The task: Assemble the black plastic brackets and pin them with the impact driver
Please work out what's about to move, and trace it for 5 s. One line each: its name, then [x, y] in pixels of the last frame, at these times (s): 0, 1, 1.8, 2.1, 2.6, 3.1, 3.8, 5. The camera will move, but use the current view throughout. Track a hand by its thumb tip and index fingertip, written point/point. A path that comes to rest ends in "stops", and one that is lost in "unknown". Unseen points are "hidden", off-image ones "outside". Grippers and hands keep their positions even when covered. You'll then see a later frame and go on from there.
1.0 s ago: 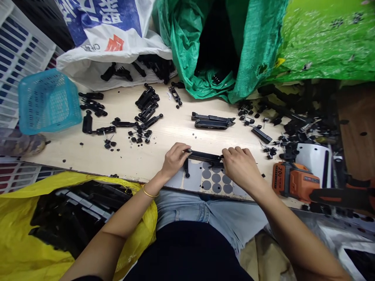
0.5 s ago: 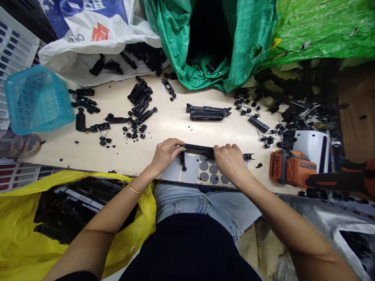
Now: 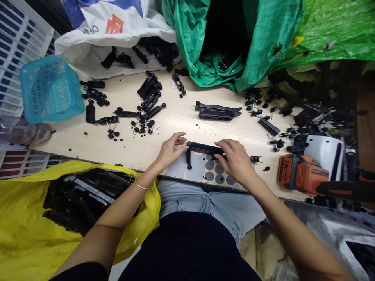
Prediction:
black folding bracket assembly: [210, 150] [210, 159] [210, 189] [235, 179] [210, 121] [209, 107] stops
black folded bracket assembly: [217, 112] [217, 112] [217, 112] [217, 112] [219, 106] [215, 94] [219, 97] [219, 97]
long black plastic channel: hidden hidden hidden hidden hidden hidden [225, 148] [215, 152]
short black ball-end link: hidden hidden hidden hidden hidden hidden [154, 113] [202, 144]
left hand: [187, 146]/[186, 135] [197, 155]/[212, 147] [221, 202]/[219, 171] [249, 194]/[243, 161] [233, 136]/[236, 112] [240, 115]/[234, 92] [160, 118]/[161, 111] [207, 145]/[206, 139]
right hand: [217, 153]/[217, 144] [214, 166]/[210, 155] [228, 194]/[216, 199] [212, 155]/[206, 138] [224, 68]/[222, 59] [243, 62]/[239, 59] [236, 163]/[235, 161] [210, 151]/[220, 151]

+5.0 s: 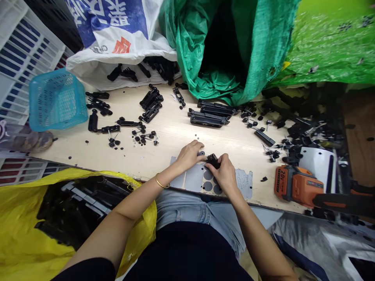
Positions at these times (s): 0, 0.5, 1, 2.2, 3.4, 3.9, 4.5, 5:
long black plastic channel: [213, 162] [216, 167] [220, 166] [217, 167] [218, 168] [217, 169] [222, 176] [216, 165]
short black ball-end link: [200, 154] [199, 159] [202, 163] [207, 162] [209, 163] [209, 163] [210, 163] [195, 176]
long black forked arm: hidden hidden hidden hidden hidden hidden [284, 104] [259, 147]
left hand: [205, 155]/[204, 149] [199, 155]/[202, 152] [206, 162]/[207, 157] [209, 162]/[210, 157] [212, 161]/[216, 156] [211, 162]/[216, 157] [212, 162]/[215, 157] [214, 167]/[213, 165]
right hand: [208, 161]/[218, 161] [213, 170]/[217, 160] [217, 170]/[218, 159] [215, 171]/[215, 159] [218, 173]/[217, 155] [216, 175]/[216, 157] [280, 113]/[287, 113] [247, 151]/[248, 155]

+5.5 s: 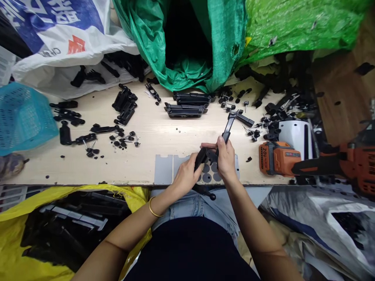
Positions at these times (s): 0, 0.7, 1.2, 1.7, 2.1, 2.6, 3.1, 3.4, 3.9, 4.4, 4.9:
long black plastic channel: [199, 162] [203, 166] [200, 166] [203, 173] [203, 176] [202, 173] [192, 158] [197, 161] [197, 154] [198, 154] [192, 145]
short black ball-end link: [204, 191] [210, 201] [205, 202] [211, 202] [204, 204] [206, 201] [182, 177] [187, 185] [178, 169] [178, 168] hidden
long black forked arm: [235, 130] [230, 138] [221, 139] [221, 139] [221, 140] [223, 137] [217, 140] [215, 142] [224, 148] [225, 148] [223, 156]
small black rectangular sleeve: [244, 120] [244, 120] [244, 120] [244, 120] [244, 120] [244, 120] [244, 120] [244, 120] [244, 120] [244, 120] [238, 111]
left hand: [202, 163]/[203, 154] [208, 170]/[204, 159] [203, 174]/[200, 162] [205, 178]/[206, 176] [200, 181]/[202, 177] [200, 177]/[202, 174] [194, 158]/[198, 148] [191, 161]/[200, 155] [194, 152]/[199, 147] [193, 150]/[199, 146] [195, 150]/[205, 140]

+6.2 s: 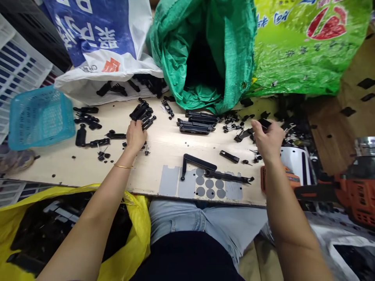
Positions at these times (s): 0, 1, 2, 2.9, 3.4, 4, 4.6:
long black plastic channel: [200, 162] [200, 162] [200, 162] [200, 165] [202, 165] [200, 205] [207, 184]
short black ball-end link: [184, 168] [184, 168] [184, 168] [182, 170] [181, 175] hidden hidden
long black forked arm: [230, 177] [230, 177] [230, 177] [231, 177] [232, 176] [215, 212] [218, 183]
metal pin with black knob: hidden [223, 133] [218, 166] hidden hidden hidden hidden
left hand: [144, 131]/[143, 124] [142, 133]/[142, 126] [174, 155]/[181, 152] [184, 158]/[187, 157] [185, 174]/[203, 163] [203, 225]/[207, 199] [217, 195]/[212, 170]

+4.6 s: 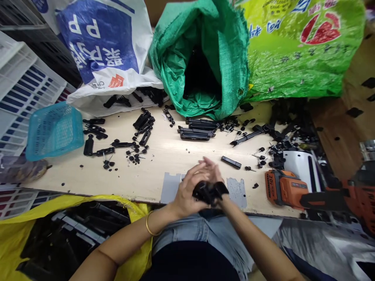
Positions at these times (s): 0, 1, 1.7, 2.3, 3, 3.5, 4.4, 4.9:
long black plastic channel: [208, 191] [207, 142] [203, 143] stops
long black plastic channel: hidden hidden hidden [215, 136] [206, 179] [214, 175] stops
short black ball-end link: hidden hidden hidden [144, 128] [172, 174] [189, 169] [200, 173] [201, 171]
left hand: [216, 203]/[211, 178] [217, 147]/[217, 126] [149, 124]/[147, 122] [146, 129]/[148, 128] [172, 177]/[174, 171] [187, 176]/[192, 171] [203, 173]/[203, 166] [203, 172]/[205, 166]
right hand: [218, 164]/[205, 159] [254, 130]/[254, 127] unknown

